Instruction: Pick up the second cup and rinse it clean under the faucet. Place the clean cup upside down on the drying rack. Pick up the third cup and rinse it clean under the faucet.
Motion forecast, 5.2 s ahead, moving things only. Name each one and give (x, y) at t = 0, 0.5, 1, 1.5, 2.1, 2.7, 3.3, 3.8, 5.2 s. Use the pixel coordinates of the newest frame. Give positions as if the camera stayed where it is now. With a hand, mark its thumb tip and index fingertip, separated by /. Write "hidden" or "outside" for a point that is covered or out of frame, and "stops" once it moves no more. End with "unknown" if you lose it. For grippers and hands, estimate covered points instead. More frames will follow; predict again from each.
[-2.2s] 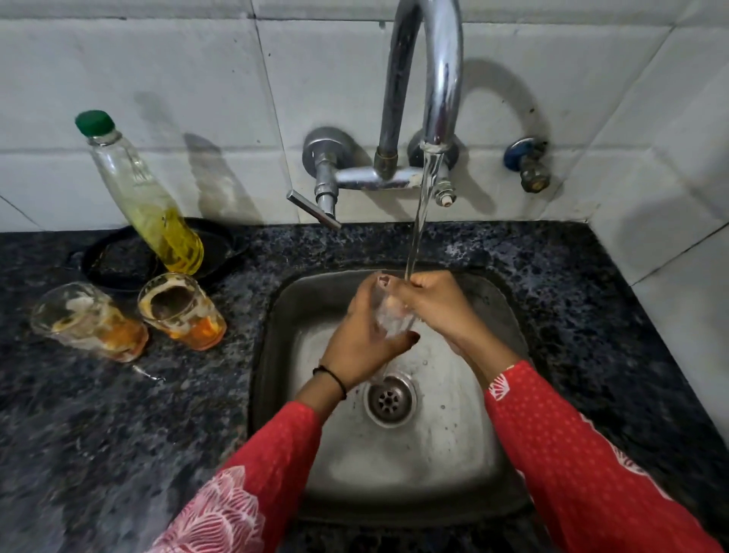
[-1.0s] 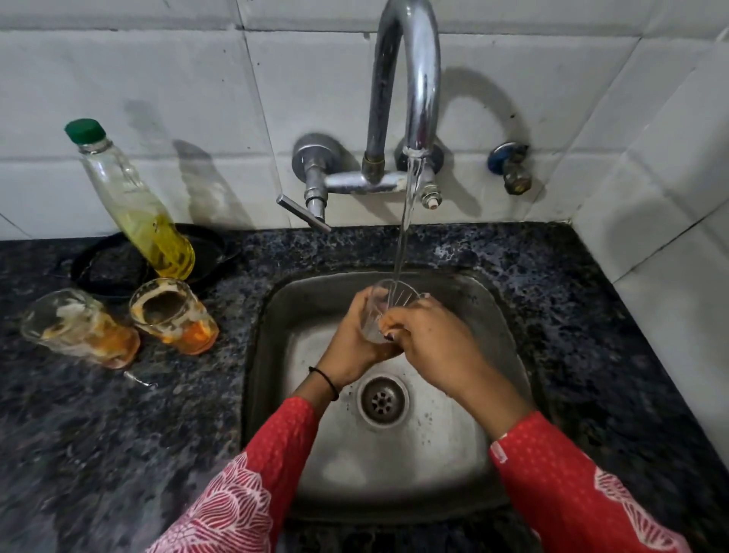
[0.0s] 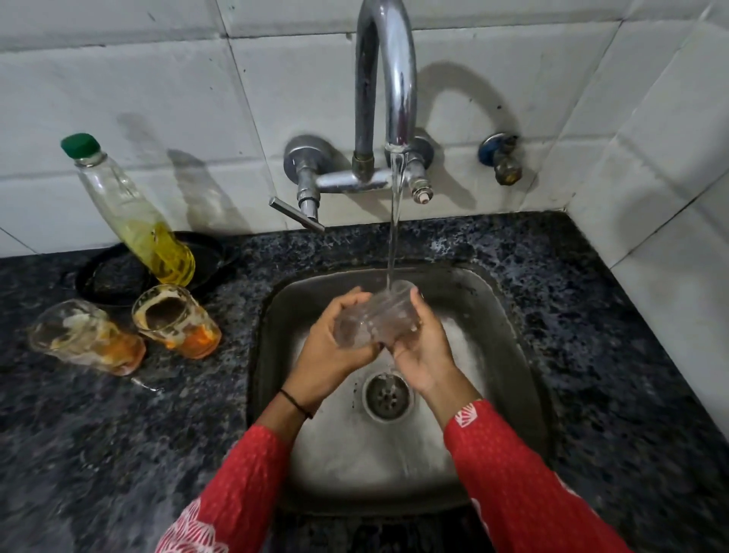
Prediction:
clear ribbed drinking glass: (377, 316) (379, 294) (382, 278) (389, 415) (372, 435) (338, 417) outside outside outside
chrome faucet lever handle: (297, 214) (297, 214) (303, 196) (308, 210) stops
left hand: (378, 349)/(370, 300) (358, 320)/(352, 281) (311, 199)/(309, 191) (369, 389)/(381, 389) (398, 488)/(375, 404) (363, 460)/(332, 405) outside outside outside
right hand: (407, 290)/(387, 292) (357, 295)/(383, 251) (355, 271)/(393, 225) (353, 371)/(355, 396) (364, 387)/(346, 416) (365, 442)/(356, 391) outside outside outside

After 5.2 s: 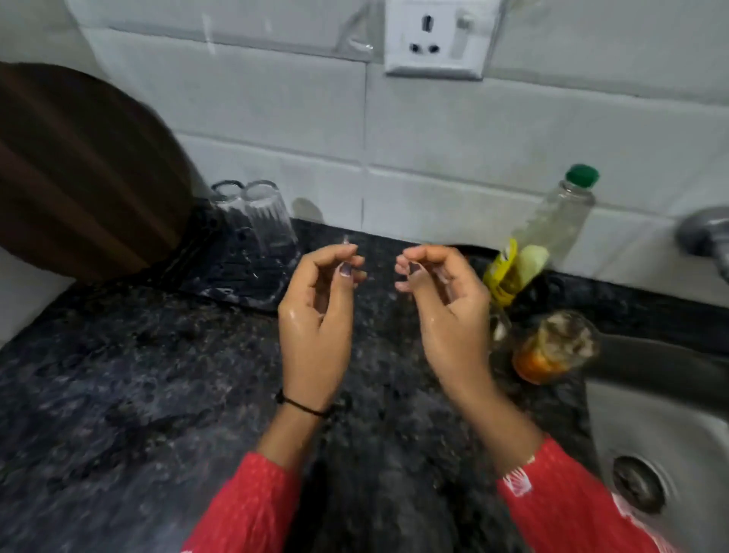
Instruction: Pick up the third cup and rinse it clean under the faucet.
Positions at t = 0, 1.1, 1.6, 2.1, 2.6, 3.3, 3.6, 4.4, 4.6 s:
clear drinking glass: (555, 348) outside outside outside outside (717, 428) (690, 458) (710, 402) (711, 414)
chrome faucet lever handle: outside outside outside (727, 286) stops
left hand: (341, 266)/(351, 252) outside outside/(686, 248) outside outside (672, 397)/(713, 428) (667, 409)/(689, 449) (676, 378)/(721, 399) (673, 379)/(713, 401)
right hand: (412, 265)/(406, 256) outside outside outside outside outside/(725, 429) outside/(690, 464) outside/(705, 405) (720, 426)/(690, 407)

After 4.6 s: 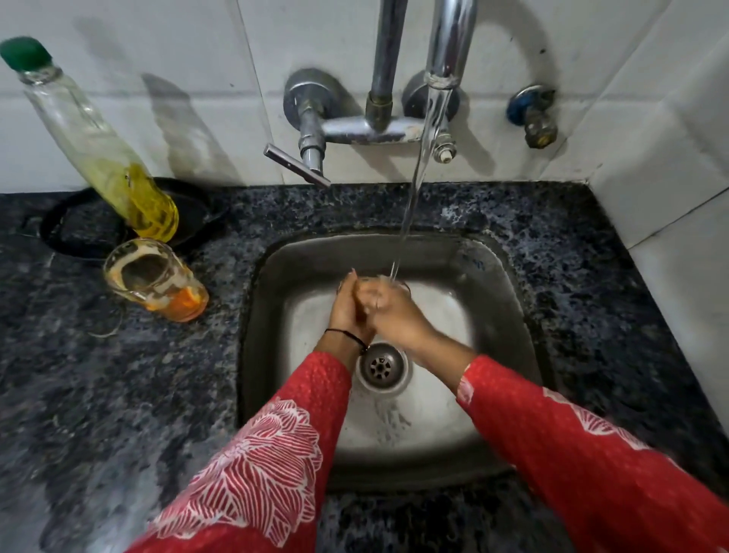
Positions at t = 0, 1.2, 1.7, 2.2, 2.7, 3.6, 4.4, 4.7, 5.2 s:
clear drinking glass: (382, 295) (379, 302) (384, 310) (375, 293) (409, 301) (390, 305) (370, 277) (386, 283) (384, 296)
left hand: (355, 271)/(383, 282) (356, 275)/(398, 292) (354, 279)/(399, 305) (355, 262)/(375, 276) (423, 263)/(428, 255) (403, 309)/(395, 266) (360, 252)/(392, 258) (355, 247)/(394, 273) (360, 259)/(400, 291)
right hand: (367, 308)/(353, 296) (388, 335)/(378, 307) (387, 332)/(376, 322) (381, 294)/(378, 283) (416, 317)/(405, 303) (383, 257)/(396, 266) (384, 256)/(379, 263) (379, 322)/(367, 307) (373, 323)/(359, 315)

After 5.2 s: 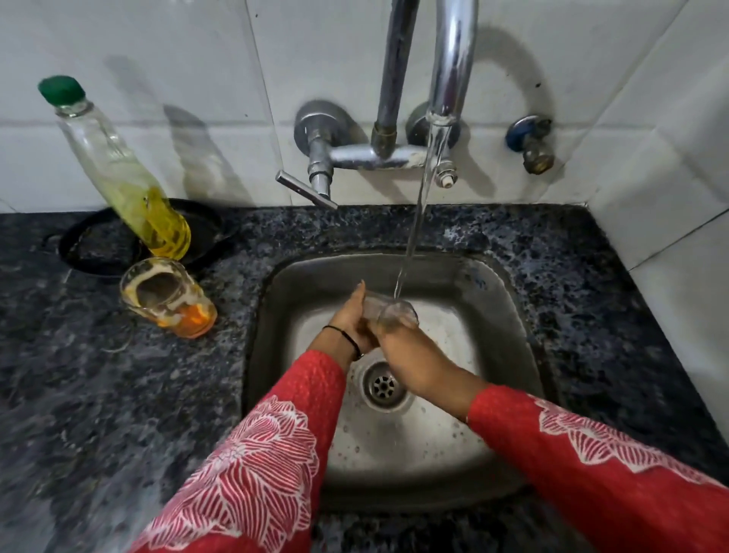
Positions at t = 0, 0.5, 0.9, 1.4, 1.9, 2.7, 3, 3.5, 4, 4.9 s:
clear drinking glass: (388, 314) (397, 317) (390, 321) (388, 319) (397, 313) (393, 320) (388, 305) (385, 321) (388, 317) (396, 287)
left hand: (365, 277)/(404, 309) (381, 283)/(405, 292) (404, 353)/(389, 302) (413, 330)/(410, 294) (411, 309)/(424, 300) (412, 311)/(423, 305) (411, 318)/(393, 287) (400, 310)/(407, 298) (361, 276)/(395, 299) (394, 275)/(375, 236)
right hand: (377, 341)/(364, 333) (440, 298)/(420, 309) (392, 292)/(390, 309) (385, 264)/(385, 284) (403, 255)/(397, 271) (399, 266)/(390, 277) (381, 264)/(385, 287) (395, 265)/(390, 285) (370, 293)/(390, 269) (437, 269)/(401, 270)

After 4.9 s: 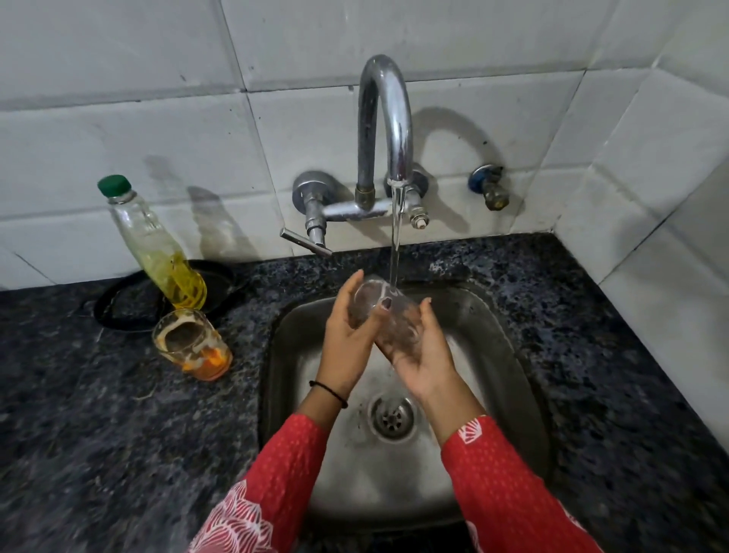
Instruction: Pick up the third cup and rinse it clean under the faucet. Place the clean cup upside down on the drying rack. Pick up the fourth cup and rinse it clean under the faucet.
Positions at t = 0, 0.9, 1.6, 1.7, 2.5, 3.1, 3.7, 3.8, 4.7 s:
clear drinking glass: (387, 316) (381, 285) (372, 404) (373, 407) (139, 393) outside outside outside outside
chrome faucet lever handle: (306, 243) (325, 213) (308, 243) stops
left hand: (383, 305)/(365, 273) (335, 214)/(349, 206) (354, 397)/(368, 398) (359, 417)/(365, 397) (123, 449)/(80, 381) outside outside outside (206, 362)/(173, 318)
right hand: (420, 297)/(391, 301) (358, 283)/(391, 236) (359, 368)/(347, 403) (374, 369)/(354, 400) (168, 420)/(160, 361) outside outside outside (233, 388)/(246, 336)

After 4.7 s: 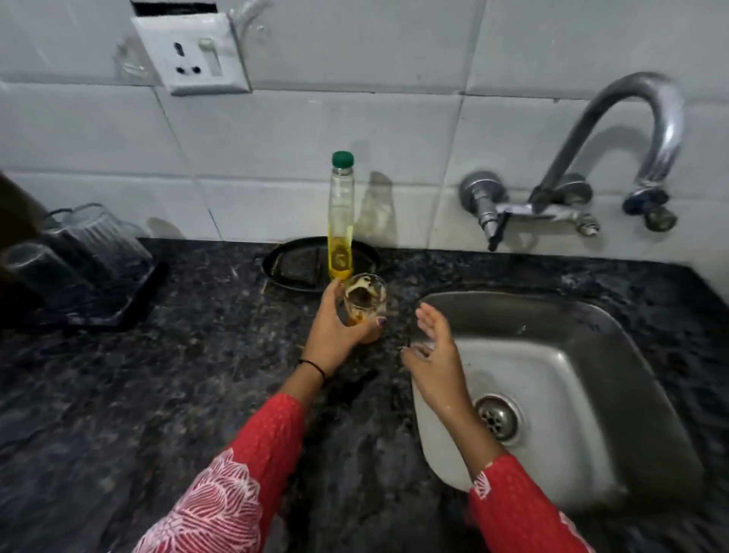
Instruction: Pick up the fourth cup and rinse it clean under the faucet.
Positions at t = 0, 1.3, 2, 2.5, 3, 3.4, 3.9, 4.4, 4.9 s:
drinking glass with orange residue: (364, 304) (554, 340) (519, 355) (495, 366) (513, 385) (528, 376) (520, 370) (527, 374) (527, 367)
left hand: (382, 322)/(349, 281) (479, 295)/(488, 305) (493, 341)/(526, 353) (486, 343)/(504, 358) (494, 353)/(531, 377) (506, 349)/(544, 373) (505, 338)/(538, 367) (501, 347)/(536, 371) (505, 341)/(544, 369)
right hand: (401, 350)/(417, 306) (542, 350)/(573, 311) (539, 361)/(530, 354) (525, 375)/(508, 363) (511, 390)/(500, 389) (521, 368)/(509, 370) unknown

